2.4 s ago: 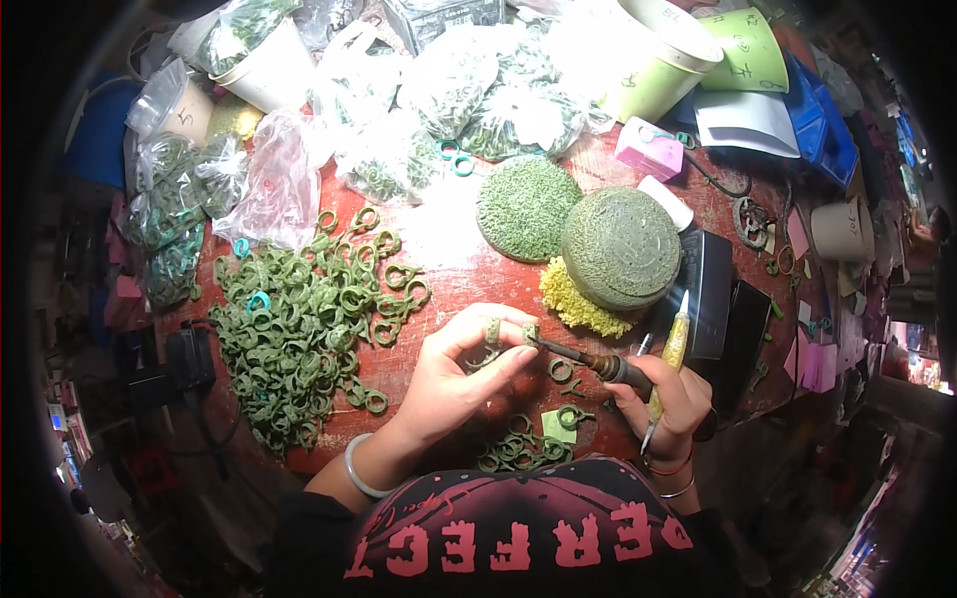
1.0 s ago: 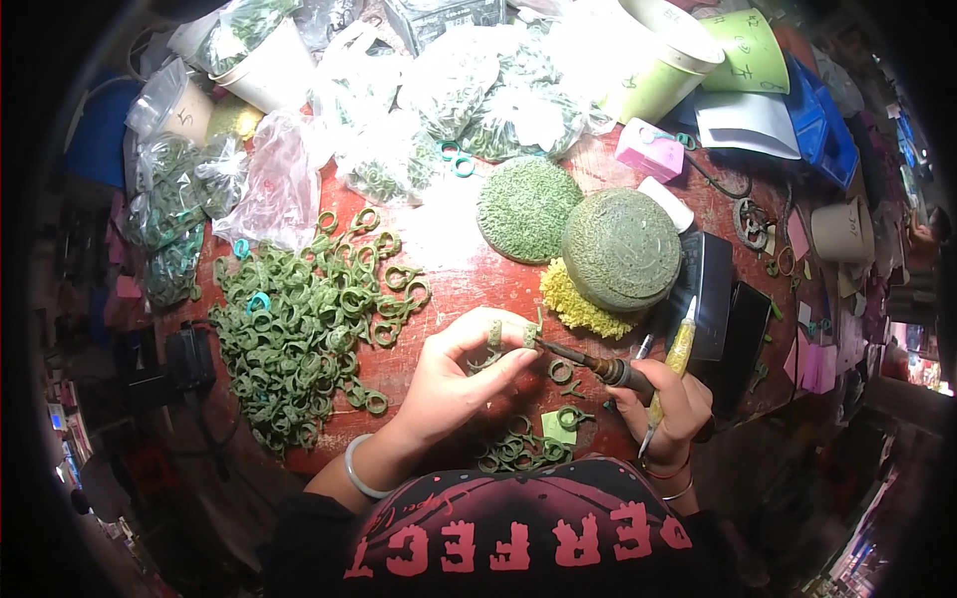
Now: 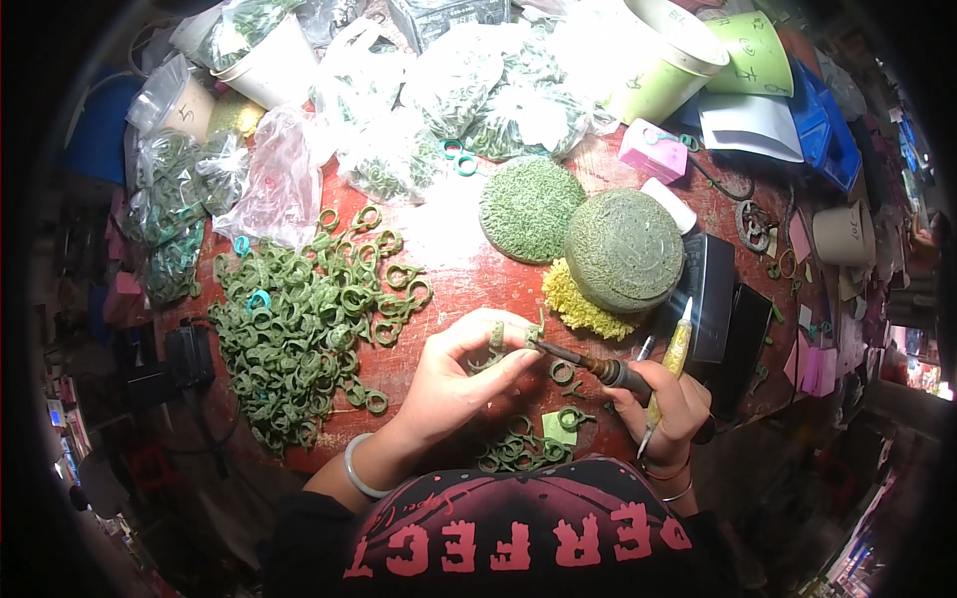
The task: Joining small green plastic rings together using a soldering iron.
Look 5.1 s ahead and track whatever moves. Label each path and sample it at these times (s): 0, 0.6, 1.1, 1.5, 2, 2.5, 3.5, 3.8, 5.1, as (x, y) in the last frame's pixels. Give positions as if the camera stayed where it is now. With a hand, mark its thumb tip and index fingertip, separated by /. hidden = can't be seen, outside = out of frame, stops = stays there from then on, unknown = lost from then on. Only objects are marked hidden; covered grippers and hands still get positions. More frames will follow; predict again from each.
soldering iron: (616, 372) (640, 371) (619, 375) (617, 375) (621, 377) (644, 350) (618, 378) stops
yellow-handled craft knife: (676, 351) (706, 359) (682, 353) (679, 354) (684, 354) (706, 349) (680, 359) stops
right hand: (608, 386)/(635, 367) (627, 386)/(662, 366) (607, 390)/(639, 367) (608, 391)/(638, 370) (612, 389)/(640, 369) (642, 369)/(671, 357) (607, 395)/(641, 372) stops

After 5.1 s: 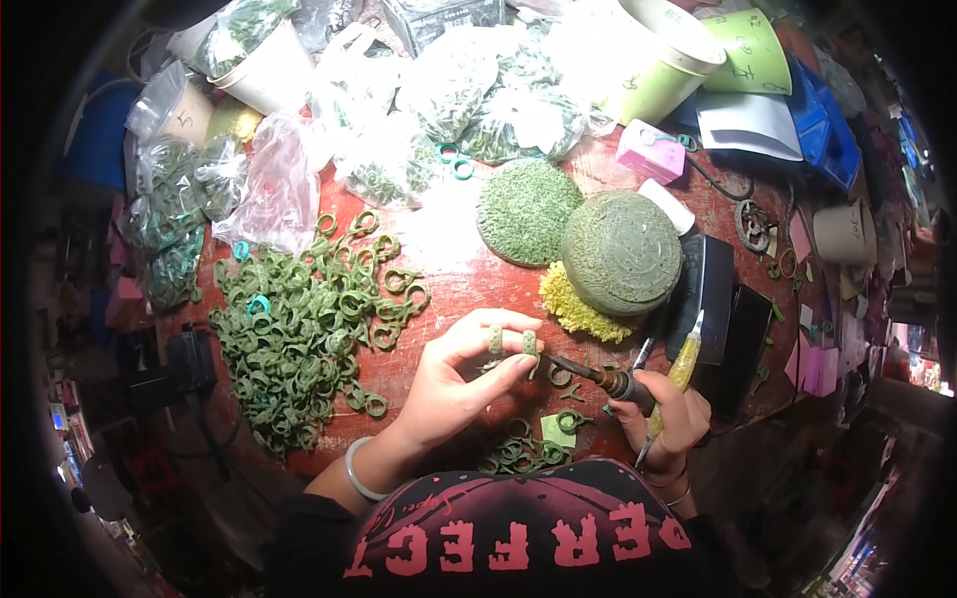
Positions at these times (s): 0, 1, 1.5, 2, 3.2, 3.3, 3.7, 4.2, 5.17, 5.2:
soldering iron: (619, 383) (639, 357) (634, 368) (631, 362) (641, 355) (641, 355) (638, 355) (638, 355) (611, 380) (611, 380)
yellow-handled craft knife: (683, 363) (700, 355) (702, 361) (696, 357) (704, 353) (704, 353) (699, 352) (698, 353) (674, 361) (674, 361)
handful of green plastic rings: (511, 344) (498, 347) (500, 348) (501, 344) (519, 388) (523, 393) (487, 363) (481, 343) (486, 350) (486, 350)
green plastic ring: hidden hidden hidden hidden hidden hidden (522, 382) (522, 356) stops
left hand: (524, 367)/(532, 350) (526, 366)/(523, 326) (525, 372)/(522, 325) (520, 366)/(522, 315) (514, 422)/(512, 405) (514, 425)/(512, 405) (514, 379)/(518, 372) (506, 354)/(517, 336) (522, 368)/(527, 336) (523, 368)/(528, 335)
right hand: (607, 399)/(640, 375) (642, 373)/(663, 362) (625, 385)/(658, 364) (621, 381)/(653, 361) (633, 369)/(664, 355) (631, 369)/(663, 355) (630, 369)/(663, 355) (638, 373)/(662, 359) (603, 397)/(634, 375) (603, 397)/(634, 375)

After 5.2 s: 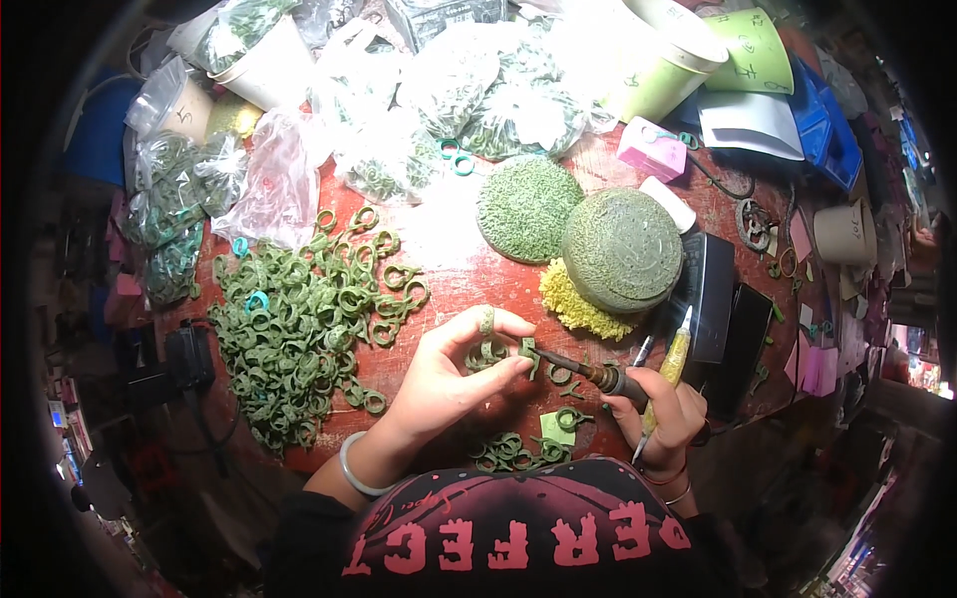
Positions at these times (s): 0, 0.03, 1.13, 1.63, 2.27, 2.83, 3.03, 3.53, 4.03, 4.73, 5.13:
soldering iron: (612, 378) (611, 378) hidden (626, 377) (617, 380) (611, 379) (609, 377) (647, 356) (636, 373) (642, 360) (642, 354)
yellow-handled craft knife: (674, 359) (674, 359) hidden (689, 359) (681, 360) (673, 357) (672, 357) (710, 353) (702, 361) (709, 353) (708, 352)
left hand: (522, 366)/(527, 333) (523, 365)/(528, 332) (524, 367)/(528, 332) (518, 366)/(524, 334) (519, 364)/(522, 323) (517, 369)/(525, 332) (517, 370)/(525, 334) (521, 368)/(526, 330) (517, 368)/(515, 328) (520, 367)/(508, 353) (517, 368)/(511, 358)

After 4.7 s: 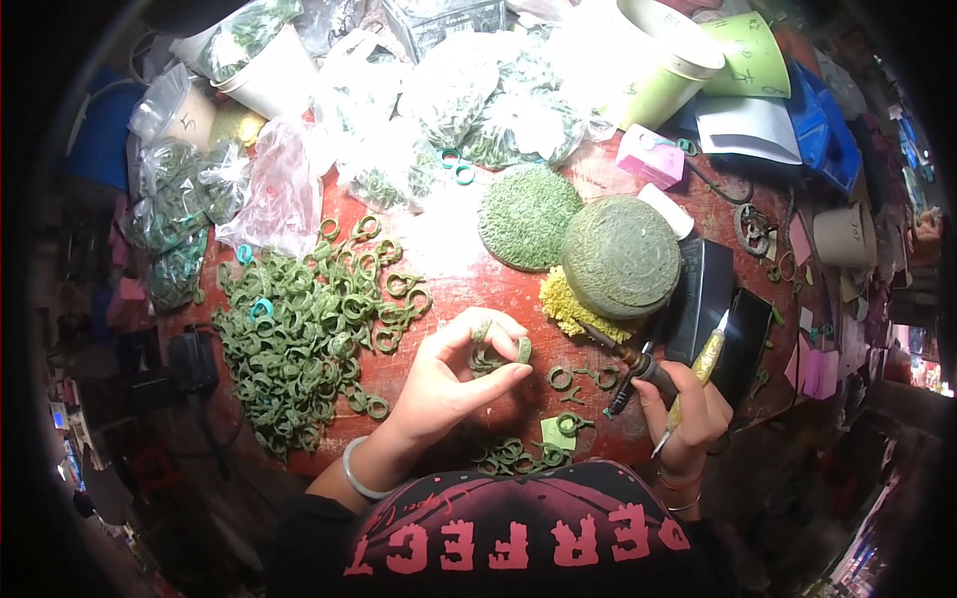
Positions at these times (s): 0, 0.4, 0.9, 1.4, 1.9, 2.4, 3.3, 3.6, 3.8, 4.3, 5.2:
soldering iron: (641, 365) (642, 359) (627, 370) (621, 376) (620, 376) (621, 374) (641, 361) (628, 375) (630, 369) stops
yellow-handled craft knife: (707, 357) (707, 356) (694, 354) (688, 354) (685, 354) (686, 353) (704, 357) (690, 362) stops
handful of green plastic rings: (487, 350) (489, 351) (489, 348) (491, 345) (495, 342) (495, 341) (487, 349) (489, 349) (456, 337) hidden hidden
green plastic ring: (523, 350) (526, 348) (521, 343) (522, 338) (523, 342) (523, 339) (519, 345) (519, 346) (481, 336) hidden hidden
small pile of green plastic rings: (519, 456) (519, 456) (519, 456) (519, 456) (519, 456) (519, 456) (519, 456) (519, 456) (519, 456) (519, 456) (548, 453)
left hand: (521, 373)/(508, 359) (517, 374)/(512, 364) (509, 364)/(515, 358) (514, 362)/(517, 349) (516, 364)/(520, 347) (513, 364)/(519, 348) (519, 369)/(515, 330) (520, 370)/(516, 330) (484, 351)/(477, 318) (300, 313)/(298, 297) (518, 467)/(567, 461)
right hand: (632, 379)/(664, 364) (636, 377)/(665, 363) (614, 386)/(649, 362) (608, 390)/(645, 364) (606, 391)/(643, 365) (613, 389)/(645, 365) (636, 377)/(663, 364) (618, 388)/(647, 369) (621, 386)/(649, 366) (620, 387)/(650, 363) (629, 385)/(653, 368)

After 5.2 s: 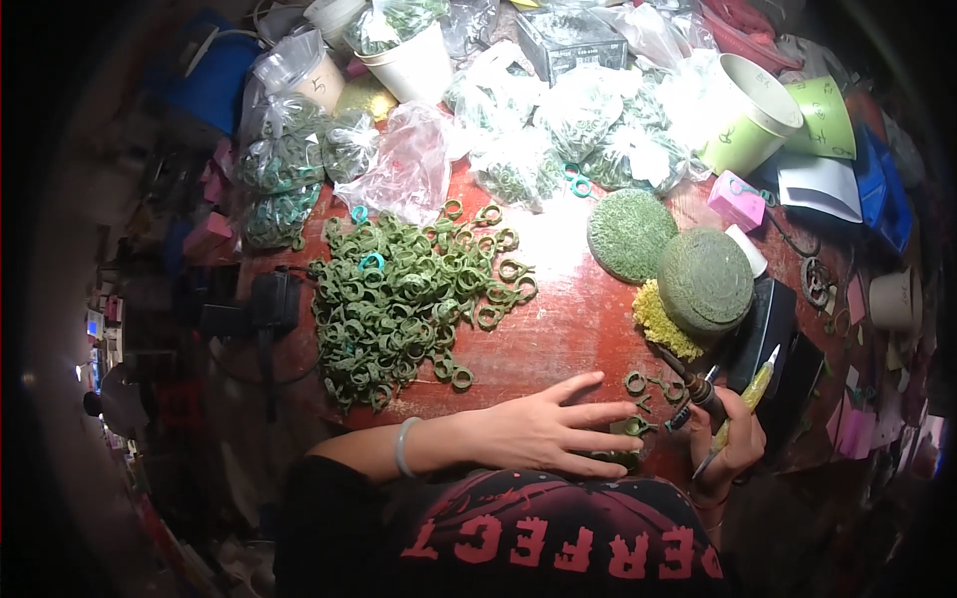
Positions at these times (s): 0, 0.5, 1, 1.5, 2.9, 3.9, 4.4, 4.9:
soldering iron: (700, 389) (698, 393) (700, 389) (713, 383) (689, 394) (678, 389) (675, 391) (684, 393)
yellow-handled craft knife: (752, 392) (753, 391) (756, 391) (764, 392) (752, 390) (738, 378) (735, 378) (745, 382)
small pile of green plastic rings: (610, 453) (627, 413) (624, 359) (603, 366) stops
light green paper note: (624, 429) (620, 394) (614, 355) (605, 349) hidden hidden hidden hidden
left hand: (575, 465)/(623, 467) (591, 437)/(624, 430) (594, 343)/(599, 326) (581, 342)/(586, 331) (590, 341)/(601, 316) stops
right hand: (693, 404)/(717, 392) (689, 408)/(714, 391) (689, 402)/(719, 389) (705, 402)/(735, 392) (685, 406)/(715, 386) (671, 403)/(698, 383) (668, 405)/(695, 385) (679, 405)/(706, 387)

